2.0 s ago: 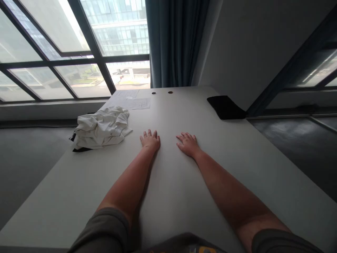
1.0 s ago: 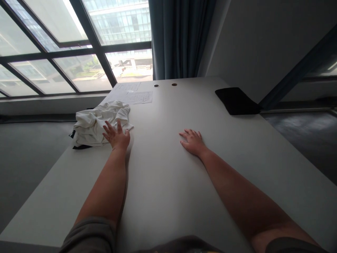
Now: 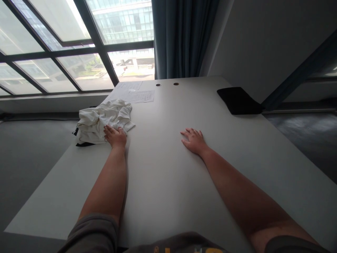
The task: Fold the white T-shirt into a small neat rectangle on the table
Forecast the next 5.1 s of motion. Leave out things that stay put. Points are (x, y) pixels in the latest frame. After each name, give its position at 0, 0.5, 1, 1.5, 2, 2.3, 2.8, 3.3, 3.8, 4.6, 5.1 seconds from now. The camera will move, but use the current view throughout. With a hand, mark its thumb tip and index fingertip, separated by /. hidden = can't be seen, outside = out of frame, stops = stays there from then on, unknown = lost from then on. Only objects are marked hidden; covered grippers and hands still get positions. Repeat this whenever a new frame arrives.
white T-shirt: (104, 122) (106, 122) (122, 128) (132, 131) (132, 131) (133, 132) (138, 143) (144, 142) (150, 138) stops
left hand: (119, 129)/(107, 125) (120, 128)/(114, 120) (150, 134)/(153, 124) (157, 135)/(155, 127) (156, 138)/(155, 136) (156, 139)/(153, 142) (166, 153)/(163, 156) (173, 145)/(171, 139) (167, 143)/(165, 134) (164, 138)/(158, 131) (161, 134)/(155, 135)
right hand: (183, 139)/(181, 133) (183, 139)/(181, 133) (183, 140)/(181, 133) (177, 141)/(173, 134) (177, 146)/(174, 144) (178, 142)/(177, 144) (181, 138)/(181, 141) (192, 130)/(191, 131) (206, 127)/(204, 121) (171, 151)/(169, 150) (174, 157)/(174, 159)

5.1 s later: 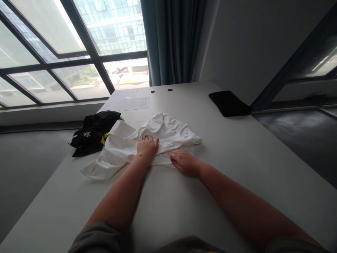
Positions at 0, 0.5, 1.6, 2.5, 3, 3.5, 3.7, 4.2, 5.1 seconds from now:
white T-shirt: (146, 144) (151, 153) (152, 152) (162, 155) (175, 165) (172, 164) (172, 163) (172, 164) (179, 168)
left hand: (158, 140)/(152, 141) (157, 141)/(152, 139) (148, 143)/(142, 136) (176, 166)/(165, 170) (178, 163)/(176, 153) (151, 143)/(150, 136) (149, 141)/(149, 139) (150, 140)/(152, 138) (159, 152)/(159, 149)
right hand: (171, 161)/(171, 163) (188, 196)/(190, 199) (172, 181)/(166, 171) (206, 138)/(206, 138) (209, 132)/(204, 131) (203, 137)/(203, 131) (207, 136)/(205, 132) (198, 139)/(197, 133) (207, 144)/(206, 140)

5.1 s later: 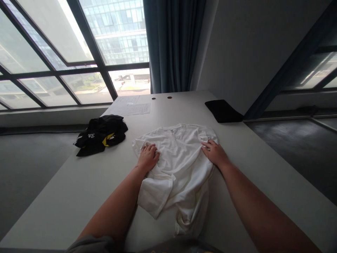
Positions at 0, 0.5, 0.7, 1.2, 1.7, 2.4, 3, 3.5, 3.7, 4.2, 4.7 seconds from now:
white T-shirt: (176, 169) (178, 169) (180, 169) (182, 169) (183, 170) (186, 169) (183, 167) stops
left hand: (158, 153)/(158, 150) (148, 151)/(147, 142) (150, 152)/(148, 142) (150, 152)/(150, 146) (157, 155)/(158, 145) (156, 156)/(156, 153) (116, 173)/(110, 167) (120, 163)/(119, 155) (114, 163)/(110, 153) (128, 166)/(126, 158) (128, 164)/(126, 156)
right hand: (203, 146)/(201, 143) (219, 142)/(217, 137) (235, 140)/(235, 137) (233, 142)/(233, 136) (212, 148)/(213, 141) (230, 141)/(236, 138) (232, 142)/(238, 139) (232, 141)/(237, 139) (231, 141)/(236, 139) (238, 141)/(244, 139) (234, 141)/(235, 140)

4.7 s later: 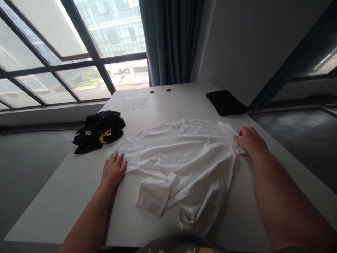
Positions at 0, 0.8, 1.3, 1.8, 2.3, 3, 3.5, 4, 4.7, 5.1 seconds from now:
left hand: (125, 161)/(123, 153) (124, 160)/(123, 154) (157, 142)/(156, 135) (164, 126)/(162, 120) (157, 125)/(155, 121) (127, 148)/(125, 141) (133, 146)/(130, 143) (131, 143)/(128, 138) stops
right hand: (236, 136)/(237, 134) (229, 135)/(235, 128) (201, 136)/(202, 130) (198, 131)/(200, 125) (222, 125)/(227, 123) (225, 126)/(231, 123) (235, 129)/(241, 126) (252, 134)/(259, 136) (250, 132)/(248, 128) (212, 131)/(210, 124)

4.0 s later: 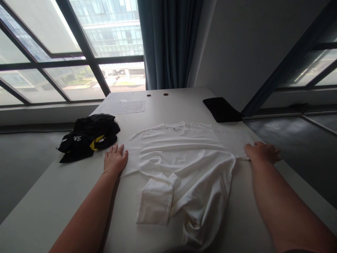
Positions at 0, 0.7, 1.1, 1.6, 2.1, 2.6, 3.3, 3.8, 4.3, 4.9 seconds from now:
left hand: (126, 151)/(122, 145) (126, 151)/(122, 145) (126, 151)/(122, 145) (126, 151)/(122, 145) (128, 150)/(124, 143) (134, 143)/(131, 137) (123, 151)/(120, 146) (132, 137)/(131, 129) (156, 147)/(153, 139) (141, 143)/(138, 137)
right hand: (249, 143)/(255, 144) (248, 141)/(246, 136) (212, 140)/(209, 132) (200, 146)/(200, 139) (201, 146)/(200, 138) (205, 146)/(206, 138) stops

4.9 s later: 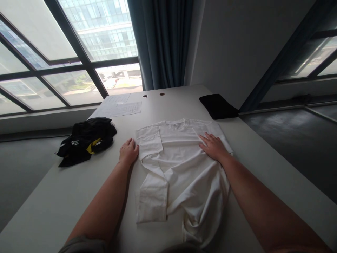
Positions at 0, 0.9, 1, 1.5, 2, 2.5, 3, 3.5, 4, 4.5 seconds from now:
white T-shirt: (182, 167) (174, 160) (174, 158) (170, 156) (169, 157) (169, 155) (172, 153) (170, 147) (170, 146) (167, 149)
left hand: (137, 145)/(134, 139) (140, 131)/(135, 127) (139, 129)/(135, 125) (135, 167)/(143, 159) (121, 170)/(124, 169) (115, 168)/(119, 169) (144, 141)/(142, 135) (145, 132)/(141, 127) (149, 148)/(151, 144) (147, 183)/(154, 171)
right hand: (200, 144)/(200, 136) (200, 141)/(201, 133) (198, 137)/(199, 130) (203, 149)/(199, 144) (212, 156)/(215, 154) (220, 156)/(219, 154) (196, 132)/(195, 128) (189, 125)/(191, 120) (205, 135)/(200, 130) (196, 203)/(191, 197)

